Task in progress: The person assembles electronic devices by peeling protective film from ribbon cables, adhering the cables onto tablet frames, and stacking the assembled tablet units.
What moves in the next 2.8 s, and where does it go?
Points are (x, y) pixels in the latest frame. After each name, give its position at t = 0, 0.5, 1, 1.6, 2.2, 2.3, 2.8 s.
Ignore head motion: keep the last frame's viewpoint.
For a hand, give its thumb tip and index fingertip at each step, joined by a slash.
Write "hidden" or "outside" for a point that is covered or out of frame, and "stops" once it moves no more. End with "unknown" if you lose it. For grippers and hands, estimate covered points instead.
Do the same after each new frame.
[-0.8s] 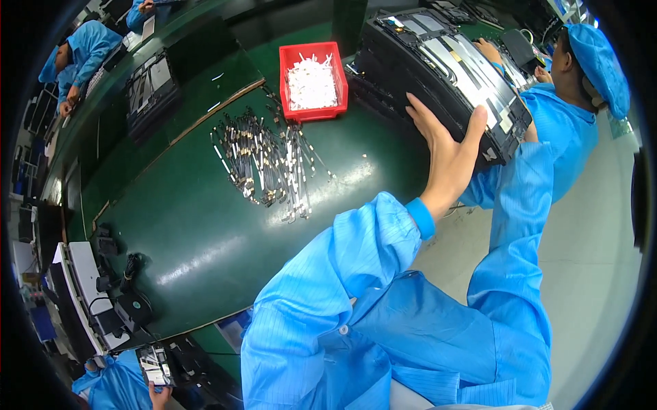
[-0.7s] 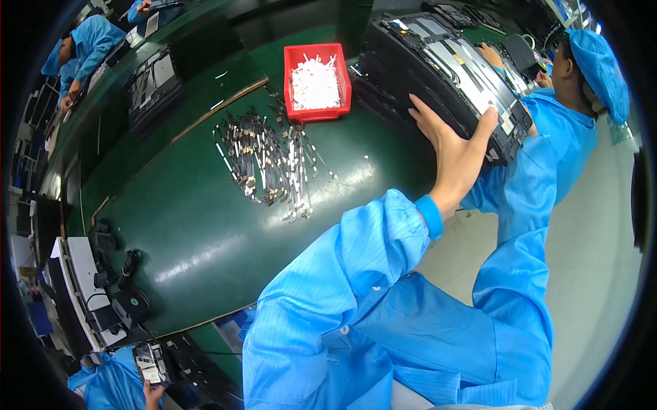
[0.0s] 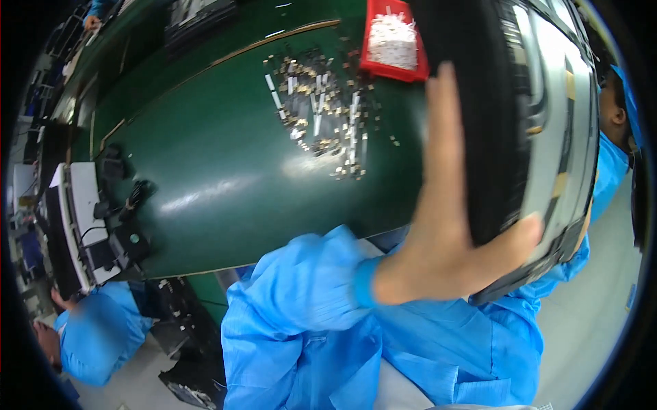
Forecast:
stack of black tablet frames: (518, 138) (214, 208) (212, 195) (240, 193) (254, 180) (246, 179) (250, 195)
left hand: (526, 231)/(446, 72) (180, 295)/(199, 264) (173, 286)/(190, 246) (190, 272)/(193, 238) (198, 258)/(212, 231) (200, 264)/(194, 233) (258, 333)/(238, 279)
right hand: (516, 160)/(481, 133) (282, 207)/(264, 172) (273, 200)/(255, 162) (324, 125)/(342, 130) (342, 130)/(350, 136) (340, 133)/(345, 141) (360, 163)/(354, 136)

